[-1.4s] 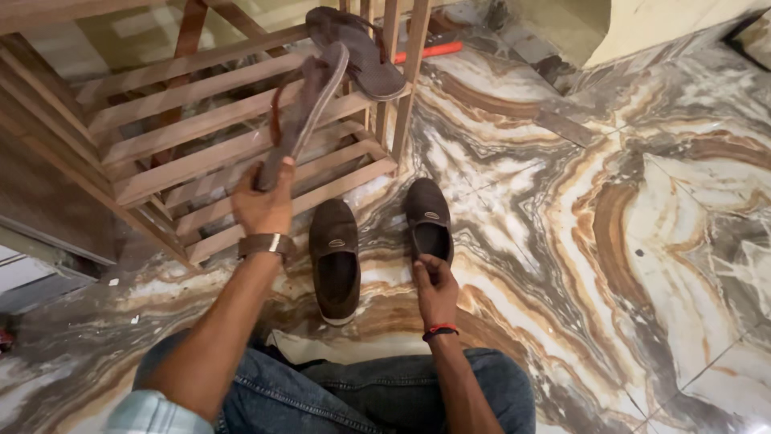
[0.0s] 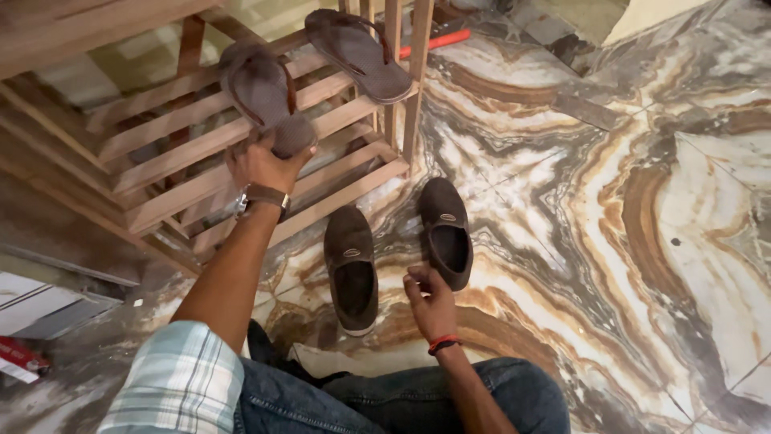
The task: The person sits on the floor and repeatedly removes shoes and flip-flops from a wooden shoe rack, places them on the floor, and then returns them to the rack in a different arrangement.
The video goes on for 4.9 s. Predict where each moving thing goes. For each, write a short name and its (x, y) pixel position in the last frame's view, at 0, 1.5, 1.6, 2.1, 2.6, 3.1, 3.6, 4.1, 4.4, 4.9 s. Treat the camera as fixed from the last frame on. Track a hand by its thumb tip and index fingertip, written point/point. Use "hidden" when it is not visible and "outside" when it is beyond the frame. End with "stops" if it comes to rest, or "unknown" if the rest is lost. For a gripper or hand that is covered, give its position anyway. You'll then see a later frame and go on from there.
brown flip-flop: (265, 96) (305, 78) stops
dark brown slip-on shoe: (352, 269) (352, 269) (352, 269) (352, 269) (352, 269) (352, 269) (352, 269) (354, 267) (345, 270) (199, 157)
left hand: (316, 153)/(276, 132) (348, 126)/(319, 106) (351, 125)/(318, 107) (352, 124)/(320, 107) (349, 126)/(321, 112) (349, 334)/(334, 307) (336, 354)/(334, 349) (337, 363)/(333, 353) stops
right hand: (408, 280)/(411, 272) (382, 284)/(388, 274) (382, 284)/(388, 274) (381, 286)/(386, 275) (378, 286)/(384, 277) (386, 295)/(391, 286) (363, 346)/(381, 307) (370, 320)/(378, 313) (376, 323)/(388, 311) (212, 237)/(234, 236)

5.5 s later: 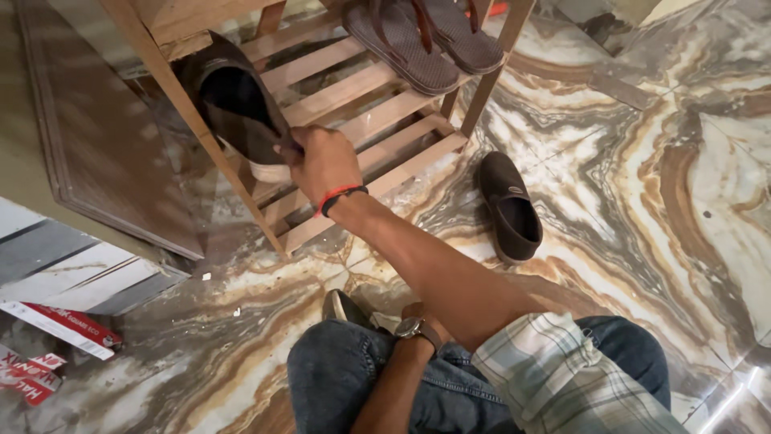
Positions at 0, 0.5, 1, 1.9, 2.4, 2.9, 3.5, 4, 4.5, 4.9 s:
dark brown slip-on shoe: (511, 206) (511, 206) (515, 206) (435, 230) (475, 248) (355, 67) (321, 71) stops
left hand: (460, 309)/(453, 295) (454, 323)/(436, 313) (466, 321)/(449, 320) (457, 285)/(433, 273) (517, 306)/(498, 304) (428, 117)/(406, 122) (424, 144)/(393, 143) (464, 312)/(451, 296) stops
right hand: (278, 147)/(290, 143) (416, 207)/(422, 202) (529, 255)/(534, 246) (494, 276)/(493, 254) (546, 228)/(543, 221) (535, 233)/(529, 226) (521, 238)/(518, 232) (489, 270)/(490, 265) (482, 284)/(481, 275) (480, 286)/(478, 275)

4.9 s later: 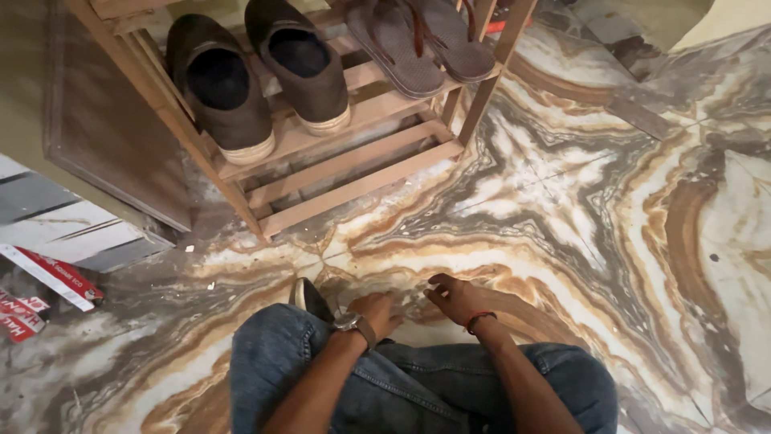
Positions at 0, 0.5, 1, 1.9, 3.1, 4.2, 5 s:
brown flip-flop: (395, 46) (395, 46) (395, 46) (429, 133) (424, 257) (427, 255) (428, 253)
left hand: (402, 320)/(396, 296) (401, 313)/(396, 292) (400, 313)/(398, 287) (400, 301)/(390, 282) (400, 318)/(387, 308) (399, 308)/(393, 296) (421, 306)/(400, 260)
right hand: (428, 292)/(432, 282) (429, 291)/(431, 279) (420, 176)/(435, 163) (427, 221)/(460, 197) (449, 291)/(448, 278) (432, 316)/(429, 300) (441, 298)/(443, 279)

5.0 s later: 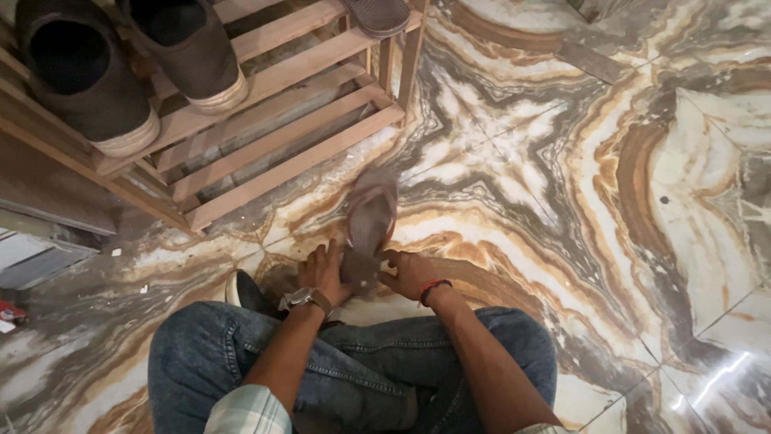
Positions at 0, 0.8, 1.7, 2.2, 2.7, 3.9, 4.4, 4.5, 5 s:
brown flip-flop: (367, 229) (372, 221) (298, 151) (204, 171) (194, 172) (189, 183) stops
brown flip-flop: (377, 13) (377, 13) (377, 13) (377, 13) (377, 13) (377, 13) outside outside (376, 24)
left hand: (361, 285)/(336, 240) (349, 279)/(333, 243) (305, 211)/(294, 205) (238, 194)/(192, 183) (237, 188)/(177, 193) (348, 302)/(346, 275) (342, 295)/(336, 277) (341, 294)/(334, 277) (352, 294)/(345, 273)
right hand: (379, 276)/(383, 256) (380, 278)/(385, 262) (396, 237)/(403, 231) (392, 242)/(397, 234) (387, 245)/(393, 236) (376, 264)/(379, 254) (349, 31)/outside (346, 26)/outside (352, 89)/(375, 56)

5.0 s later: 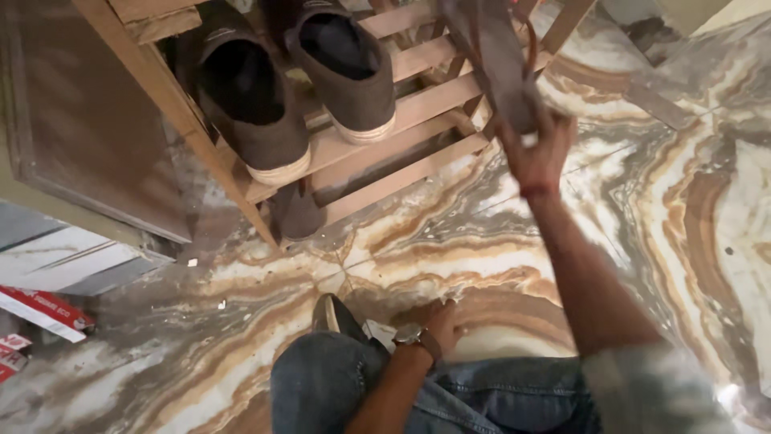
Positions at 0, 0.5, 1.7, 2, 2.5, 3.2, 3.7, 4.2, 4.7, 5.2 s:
brown flip-flop: (495, 58) (420, 199) (336, 175) stops
dark brown slip-on shoe: (334, 61) (334, 61) (334, 61) (334, 61) (334, 61) (341, 49) (344, 58) (497, 185) (458, 250) (450, 242)
left hand: (464, 329)/(449, 305) (454, 332)/(441, 317) (459, 326)/(444, 313) (453, 325)/(442, 308) (458, 324)/(445, 312) (430, 128)/(405, 140) (421, 102)/(387, 126) (566, 277)/(535, 288) (463, 330)/(452, 314) (447, 322)/(437, 306)
right hand: (498, 128)/(526, 98) (453, 268)/(465, 251) (476, 279)/(478, 272) (480, 285)/(480, 271) (478, 294)/(476, 279) (479, 295)/(476, 278) (483, 295)/(480, 279) (551, 237)/(541, 237) (502, 259)/(498, 261) (474, 297)/(482, 276)

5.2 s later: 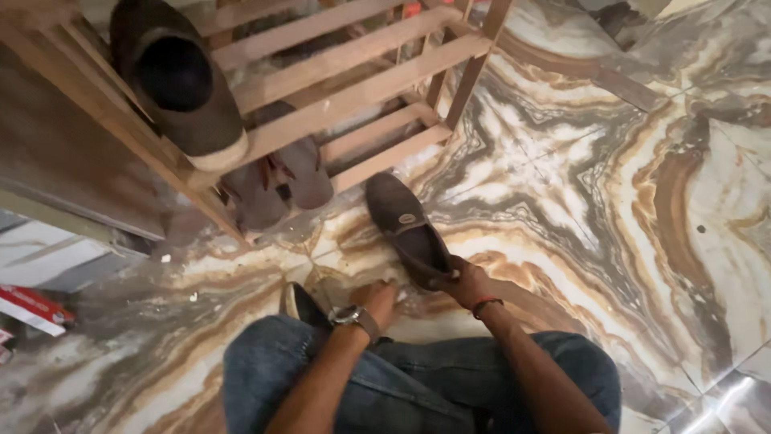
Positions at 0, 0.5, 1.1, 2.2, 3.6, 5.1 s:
dark brown slip-on shoe: (178, 82) (178, 82) (178, 82) (178, 82) (174, 81) (406, 241)
dark brown slip-on shoe: (410, 229) (420, 213) (399, 95) (409, 100) stops
left hand: (403, 304)/(394, 290) (397, 298)/(386, 284) (396, 294)/(389, 276) (393, 309)/(379, 303) (224, 126)/(182, 125) (394, 284)/(385, 271)
right hand: (435, 281)/(444, 261) (457, 261)/(468, 254) (428, 126)/(455, 104) (435, 275)/(432, 261) (444, 266)/(442, 253) (462, 280)/(469, 255)

